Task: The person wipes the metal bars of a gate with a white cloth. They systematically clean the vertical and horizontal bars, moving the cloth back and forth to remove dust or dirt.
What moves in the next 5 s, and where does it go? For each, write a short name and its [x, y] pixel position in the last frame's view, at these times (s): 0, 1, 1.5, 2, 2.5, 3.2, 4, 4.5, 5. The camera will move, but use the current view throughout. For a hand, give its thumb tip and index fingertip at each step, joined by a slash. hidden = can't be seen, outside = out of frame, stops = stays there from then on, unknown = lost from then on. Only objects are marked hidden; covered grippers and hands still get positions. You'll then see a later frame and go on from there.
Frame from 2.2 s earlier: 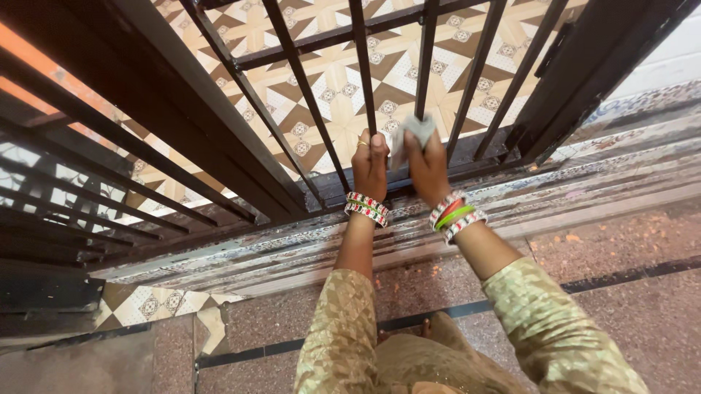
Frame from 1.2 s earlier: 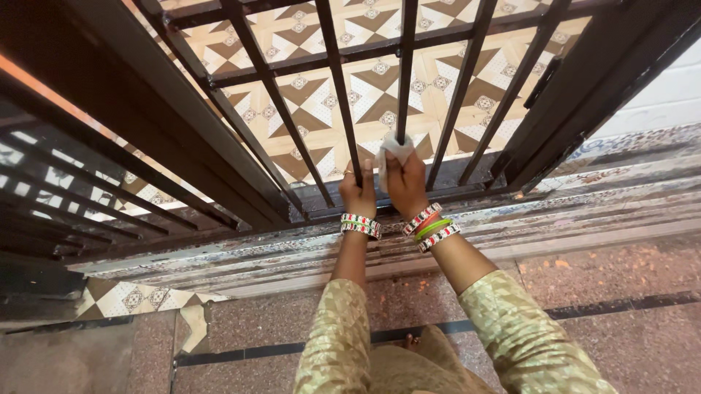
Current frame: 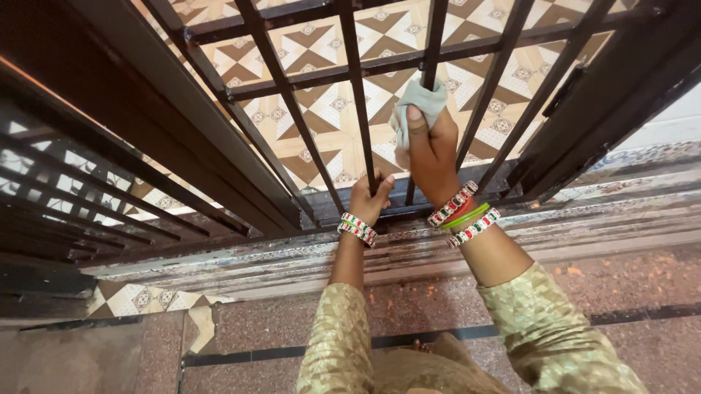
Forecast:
white cloth: [417, 104] [406, 187] [488, 211] [472, 98] [464, 133] [443, 176] [456, 146] [440, 179] [481, 81]
left hand: [392, 177]/[389, 189] [378, 178]/[374, 177] [376, 179]/[374, 180] [377, 180]/[372, 178] [377, 181]/[373, 181] [432, 175]/[425, 159] [422, 183]/[423, 171] [428, 179]/[433, 155] [426, 174]/[434, 157]
right hand: [411, 108]/[399, 106] [404, 193]/[406, 181] [491, 226]/[487, 210] [471, 108]/[467, 89] [460, 133]/[455, 123] [440, 183]/[442, 173] [455, 146]/[449, 141] [440, 183]/[443, 174] [483, 84]/[475, 78]

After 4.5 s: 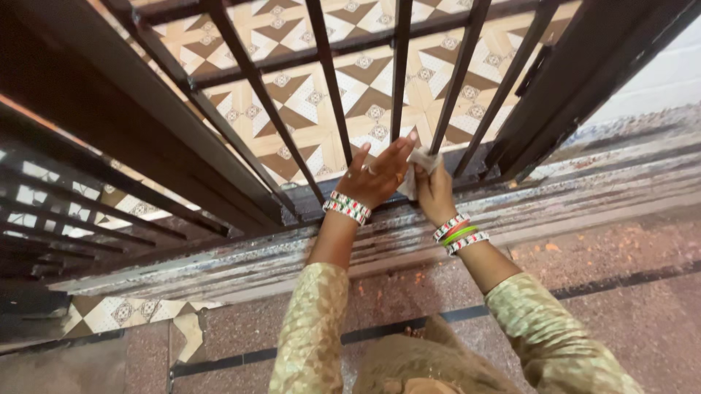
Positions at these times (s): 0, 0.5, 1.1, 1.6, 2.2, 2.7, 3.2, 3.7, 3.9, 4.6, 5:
white cloth: [419, 163] [454, 57] [431, 137] [419, 163] [447, 82] [421, 152] [430, 148] [445, 100] [433, 135] [444, 103] [447, 85]
left hand: [407, 163]/[411, 138] [405, 157]/[412, 140] [403, 163]/[408, 142] [405, 161]/[398, 157] [402, 163]/[407, 146] [404, 163]/[402, 157] [398, 170]/[402, 155] [404, 153]/[403, 136] [406, 155]/[406, 137] [406, 154]/[408, 129] [406, 153]/[399, 149]
right hand: [420, 166]/[421, 158] [456, 60]/[447, 55] [429, 139]/[421, 134] [420, 163]/[422, 154] [444, 89]/[428, 86] [423, 150]/[419, 138] [425, 150]/[431, 131] [441, 107]/[432, 101] [432, 132]/[427, 123] [439, 109]/[437, 91] [445, 93]/[429, 88]

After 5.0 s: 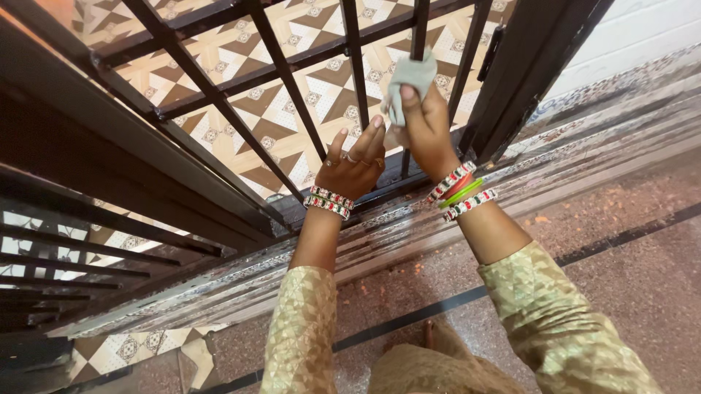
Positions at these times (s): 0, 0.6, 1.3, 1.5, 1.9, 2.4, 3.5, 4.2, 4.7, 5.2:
white cloth: [410, 81] [397, 162] [413, 62] [406, 111] [400, 157] [407, 110] [401, 160] [412, 63] [403, 144] [398, 155]
left hand: [382, 151]/[375, 148] [383, 150]/[379, 136] [381, 150]/[376, 146] [382, 149]/[380, 135] stops
right hand: [408, 89]/[393, 86] [397, 162]/[394, 151] [412, 69]/[394, 71] [405, 114]/[395, 110] [401, 156]/[395, 150] [407, 111]/[399, 108] [400, 161]/[394, 155] [413, 63]/[395, 67] [402, 147]/[395, 141] [401, 152]/[395, 146]

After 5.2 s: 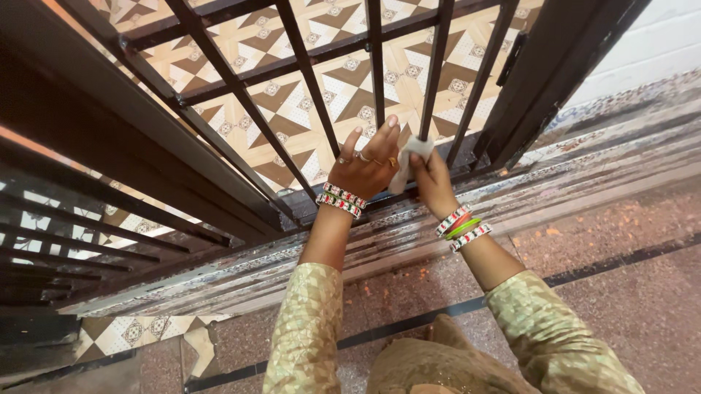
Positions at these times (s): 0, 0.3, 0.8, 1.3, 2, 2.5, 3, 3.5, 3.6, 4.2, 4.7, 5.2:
white cloth: [411, 156] [432, 57] [418, 132] [410, 158] [422, 102] [413, 145] [415, 142] [426, 76] [422, 101] [414, 153] [430, 59] [412, 144]
left hand: [397, 148]/[392, 134] [394, 149]/[393, 134] [398, 150]/[389, 147] [396, 151]/[392, 137] [395, 148]/[394, 136] [398, 147]/[397, 131] [397, 149]/[395, 132] [395, 151]/[391, 144] [395, 151]/[392, 139] [397, 151]/[389, 145] [394, 151]/[387, 151] [397, 149]/[391, 140]
right hand: [414, 154]/[408, 147] [431, 70]/[418, 68] [417, 133]/[409, 133] [409, 158]/[410, 146] [420, 106]/[413, 91] [411, 147]/[408, 133] [412, 144]/[411, 130] [423, 83]/[411, 77] [420, 106]/[411, 99] [413, 153]/[411, 144] [426, 63]/[411, 62] [412, 145]/[406, 137]

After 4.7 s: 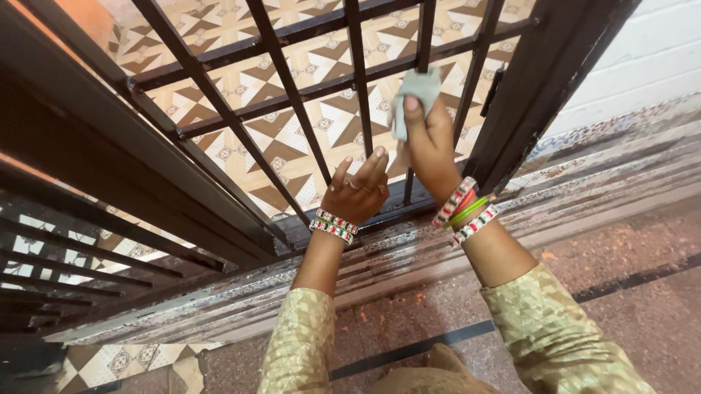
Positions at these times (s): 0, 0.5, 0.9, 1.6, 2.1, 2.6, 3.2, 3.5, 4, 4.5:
white cloth: [415, 95] [403, 171] [408, 167] [405, 169] [432, 198] [369, 254] [366, 200] [377, 195] [389, 188] [365, 182]
left hand: [385, 178]/[378, 178] [387, 176]/[382, 168] [387, 175]/[384, 169] [398, 225]/[395, 219] [397, 250]/[396, 244] [363, 253]/[355, 249] [388, 210]/[359, 199] [397, 202]/[365, 181] [389, 198]/[373, 188] [379, 211]/[363, 187]
right hand: [411, 99]/[398, 98] [403, 172]/[397, 164] [402, 170]/[402, 160] [404, 169]/[399, 162] [438, 208]/[435, 192] [456, 214]/[432, 213] [399, 199]/[402, 176] [400, 200]/[405, 182] [398, 204]/[407, 182] [400, 198]/[406, 179]

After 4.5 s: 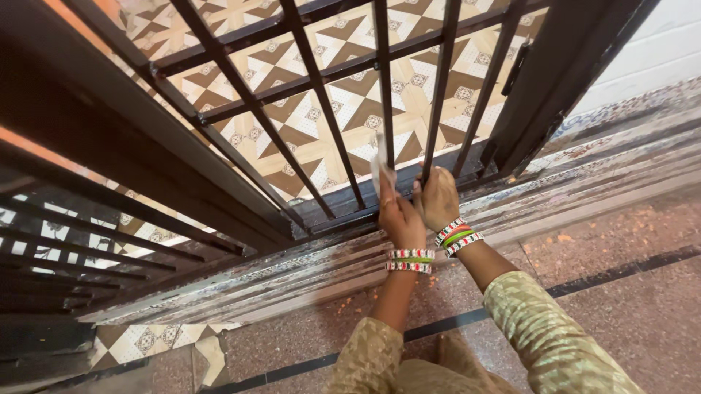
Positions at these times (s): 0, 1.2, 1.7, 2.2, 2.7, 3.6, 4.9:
white cloth: [381, 166] [393, 158] [406, 90] [402, 161] [402, 137] [405, 148] [406, 123]
left hand: [396, 195]/[380, 171] [430, 173]/[377, 158] [419, 110]/[378, 94] [413, 173]/[384, 160] [421, 155]/[376, 138] [419, 165]/[379, 150] [415, 140]/[380, 124]
right hand: [417, 183]/[423, 163] [413, 188]/[417, 174] [407, 194]/[416, 168] [406, 192]/[419, 170] [408, 198]/[413, 178] [407, 193]/[413, 179] [406, 194]/[421, 169]

